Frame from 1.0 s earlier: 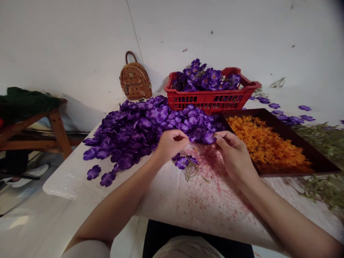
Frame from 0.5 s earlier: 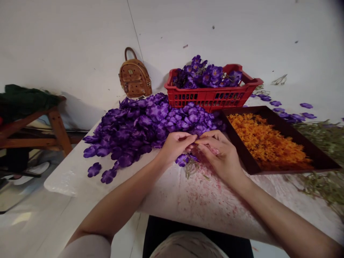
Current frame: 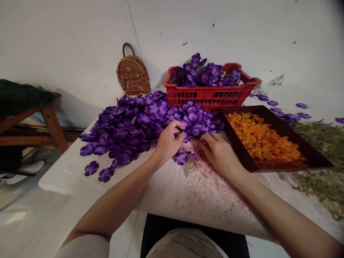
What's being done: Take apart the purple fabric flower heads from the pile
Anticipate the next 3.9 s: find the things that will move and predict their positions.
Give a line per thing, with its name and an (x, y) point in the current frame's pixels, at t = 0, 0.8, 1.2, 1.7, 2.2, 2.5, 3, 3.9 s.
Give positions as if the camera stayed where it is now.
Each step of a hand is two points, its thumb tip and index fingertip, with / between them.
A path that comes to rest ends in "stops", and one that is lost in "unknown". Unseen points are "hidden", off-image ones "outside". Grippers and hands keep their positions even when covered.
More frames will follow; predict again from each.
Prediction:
small orange flower centre: (198, 140) (201, 139) (201, 139) (202, 138) (212, 132) (200, 140) (201, 140) (204, 141)
left hand: (182, 134)/(185, 130) (200, 138)/(198, 140) (197, 135)/(198, 138) (200, 137)/(200, 140) (192, 136)/(198, 132) (193, 138)/(196, 130) (197, 139)/(198, 133) (199, 140)/(201, 142)
right hand: (200, 145)/(198, 144) (200, 138)/(202, 135) (203, 135)/(205, 139) (203, 136)/(205, 138) (213, 133)/(213, 138) (202, 139)/(204, 144) (204, 138)/(205, 144) (204, 139)/(209, 145)

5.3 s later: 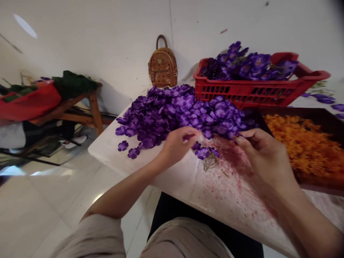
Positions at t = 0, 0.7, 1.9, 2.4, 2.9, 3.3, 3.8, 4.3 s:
small orange flower centre: (236, 135) (226, 138) (220, 131) (235, 132) (235, 135) (240, 131) hidden hidden
purple fabric petal piece: hidden (167, 140) (214, 131) (231, 130) (231, 135) (233, 131) hidden hidden
left hand: (196, 136)/(200, 136) (170, 133)/(170, 134) (216, 128)/(211, 130) (222, 130)/(223, 131) (224, 135)/(226, 137) (233, 134)/(226, 137) (220, 141)/(215, 142) (206, 154)/(205, 151)
right hand: (236, 138)/(236, 139) (226, 138)/(230, 143) (221, 132)/(224, 137) (235, 130)/(240, 139) (236, 130)/(238, 139) (238, 130)/(239, 136) (235, 136)/(243, 144) (241, 137)/(251, 148)

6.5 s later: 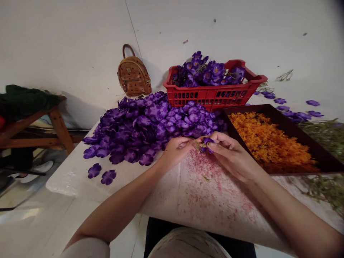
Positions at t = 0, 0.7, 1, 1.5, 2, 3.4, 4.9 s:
green sprig with purple flower heads: (203, 145) (203, 142) (205, 144) (200, 143) (198, 149) (189, 156) (187, 154)
left hand: (198, 143)/(200, 146) (195, 143)/(194, 143) (196, 142)/(196, 143) (198, 140)/(197, 143) (199, 144)/(201, 147) (191, 151)/(196, 149) (191, 141)/(189, 140)
right hand: (207, 144)/(213, 148) (209, 142)/(213, 142) (209, 142)/(214, 148) (205, 143)/(207, 149) (205, 141)/(210, 149) (209, 139)/(208, 141) (205, 144)/(208, 145)

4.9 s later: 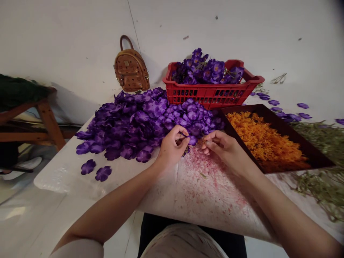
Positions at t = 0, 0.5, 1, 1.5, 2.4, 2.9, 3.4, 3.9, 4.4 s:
green sprig with purple flower heads: (186, 150) (192, 150) (193, 151) (191, 147) (194, 148) (195, 151) (198, 148) (197, 149) (192, 156)
left hand: (189, 139)/(188, 137) (199, 142)/(200, 143) (199, 142)/(199, 145) (194, 141)/(197, 138) (196, 142)/(195, 143) (199, 144)/(199, 146) (196, 146)/(198, 146) (202, 144)/(197, 147) (204, 143)/(194, 151)
right hand: (204, 142)/(206, 143) (201, 142)/(202, 141) (201, 142)/(201, 146) (207, 139)/(206, 145) (202, 143)/(206, 151) (201, 145)/(205, 152) (201, 146)/(206, 151) (206, 141)/(209, 145) (199, 147)/(200, 146)

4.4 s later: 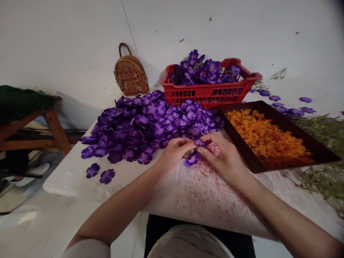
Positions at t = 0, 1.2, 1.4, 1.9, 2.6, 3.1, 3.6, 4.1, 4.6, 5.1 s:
light purple fabric flower head: hidden (166, 142) (188, 140) (191, 133) (196, 142) (195, 140) (195, 140) (195, 143) stops
left hand: (203, 142)/(194, 151) (166, 141)/(158, 151) (187, 139)/(180, 149) (188, 135)/(185, 141) (187, 139)/(193, 140) (192, 140)/(191, 142) (195, 140)/(192, 143) (197, 142)/(192, 144) (198, 141)/(190, 147) (195, 142)/(187, 147)
right hand: (198, 147)/(199, 145) (195, 141)/(203, 145) (192, 137)/(200, 143) (207, 132)/(212, 138) (198, 140)/(205, 144) (200, 139)/(203, 144) (198, 140)/(202, 145) (198, 139)/(201, 145) (197, 139)/(199, 145) (193, 141)/(198, 145)

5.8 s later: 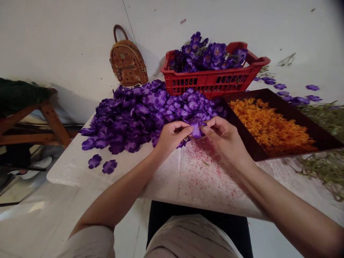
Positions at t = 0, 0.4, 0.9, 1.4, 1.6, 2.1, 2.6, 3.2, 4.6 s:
left hand: (195, 127)/(193, 131) (198, 128)/(193, 131) (193, 127)/(195, 128) (194, 129)/(196, 131) (194, 130)/(196, 133) (198, 126)/(191, 132) (199, 129)/(192, 132) (155, 131)/(157, 133) (153, 143)/(157, 144)
right hand: (202, 128)/(207, 132) (199, 130)/(204, 135) (201, 128)/(208, 133) (200, 130)/(206, 134) (198, 131)/(206, 135) (203, 123)/(206, 128) (193, 132)/(197, 131) (205, 125)/(211, 127) (203, 129)/(210, 135)

